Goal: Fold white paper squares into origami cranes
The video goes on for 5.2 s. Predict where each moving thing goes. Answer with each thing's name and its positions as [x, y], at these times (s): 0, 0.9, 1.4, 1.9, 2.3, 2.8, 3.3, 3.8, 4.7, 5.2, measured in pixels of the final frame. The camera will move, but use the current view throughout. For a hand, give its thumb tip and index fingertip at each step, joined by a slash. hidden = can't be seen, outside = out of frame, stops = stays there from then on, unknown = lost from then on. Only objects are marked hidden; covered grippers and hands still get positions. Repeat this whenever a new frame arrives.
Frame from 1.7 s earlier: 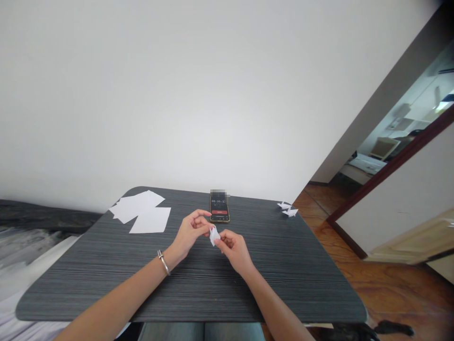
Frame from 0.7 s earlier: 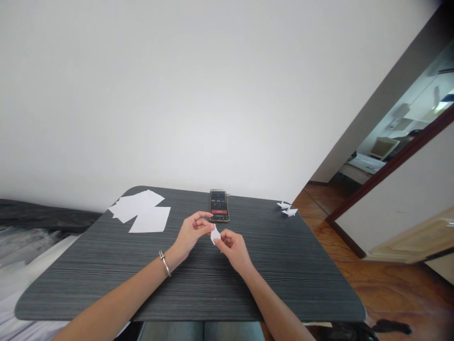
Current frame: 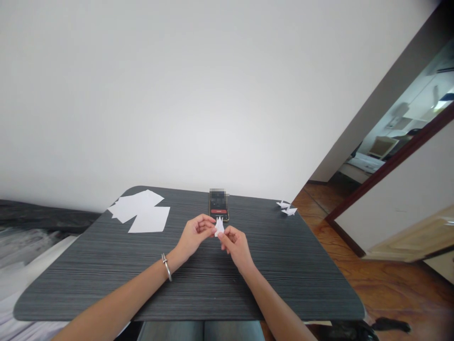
left hand: [217, 229]/[215, 224] [220, 234]/[216, 229] [220, 232]/[217, 230] [220, 232]/[218, 232] [220, 235]/[219, 232] [220, 234]/[220, 233] [219, 230]/[220, 233] [218, 231]/[217, 230] stops
right hand: [219, 233]/[222, 240] [222, 230]/[224, 233] [222, 232]/[225, 231] [222, 233]/[224, 233] [222, 233]/[222, 233] [223, 233]/[222, 234] [224, 234]/[223, 235] [225, 229]/[224, 228] [222, 233]/[223, 235] [224, 231]/[221, 233]

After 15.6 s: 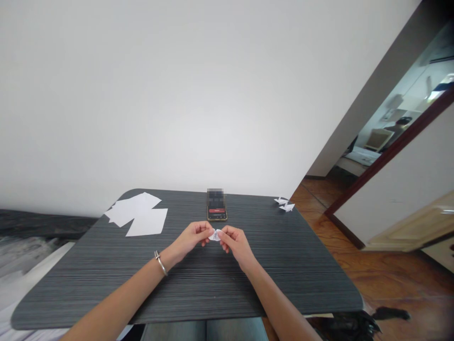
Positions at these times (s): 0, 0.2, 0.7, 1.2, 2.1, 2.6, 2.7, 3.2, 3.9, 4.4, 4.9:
white origami crane: [216, 235] [216, 234] [215, 232] [216, 234] [213, 236] [213, 238] [213, 239] [213, 239] [213, 245] stops
left hand: [216, 231]/[212, 237] [216, 229]/[210, 237] [215, 227]/[208, 235] [215, 228]/[209, 237] [215, 231]/[210, 234] [217, 233]/[210, 236] [217, 233]/[211, 237] [219, 237]/[218, 239] [219, 244]/[214, 248] [219, 245]/[218, 248] [219, 245]/[218, 249]
right hand: [218, 232]/[220, 240] [220, 230]/[223, 239] [222, 229]/[226, 239] [223, 229]/[227, 240] [227, 225]/[226, 225] [219, 232]/[219, 237] [219, 233]/[219, 236] [219, 234]/[219, 238] [218, 238]/[218, 239] [220, 243]/[221, 241] [222, 242]/[217, 243]

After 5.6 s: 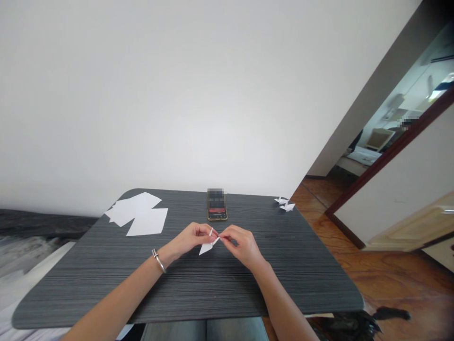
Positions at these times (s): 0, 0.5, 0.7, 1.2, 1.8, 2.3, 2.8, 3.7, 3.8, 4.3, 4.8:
white origami crane: [210, 242] [209, 240] [210, 238] [210, 236] [210, 234] stops
left hand: [217, 240]/[216, 243] [217, 238]/[217, 239] [218, 237]/[218, 237] [217, 235]/[218, 236] [214, 233]/[217, 234] stops

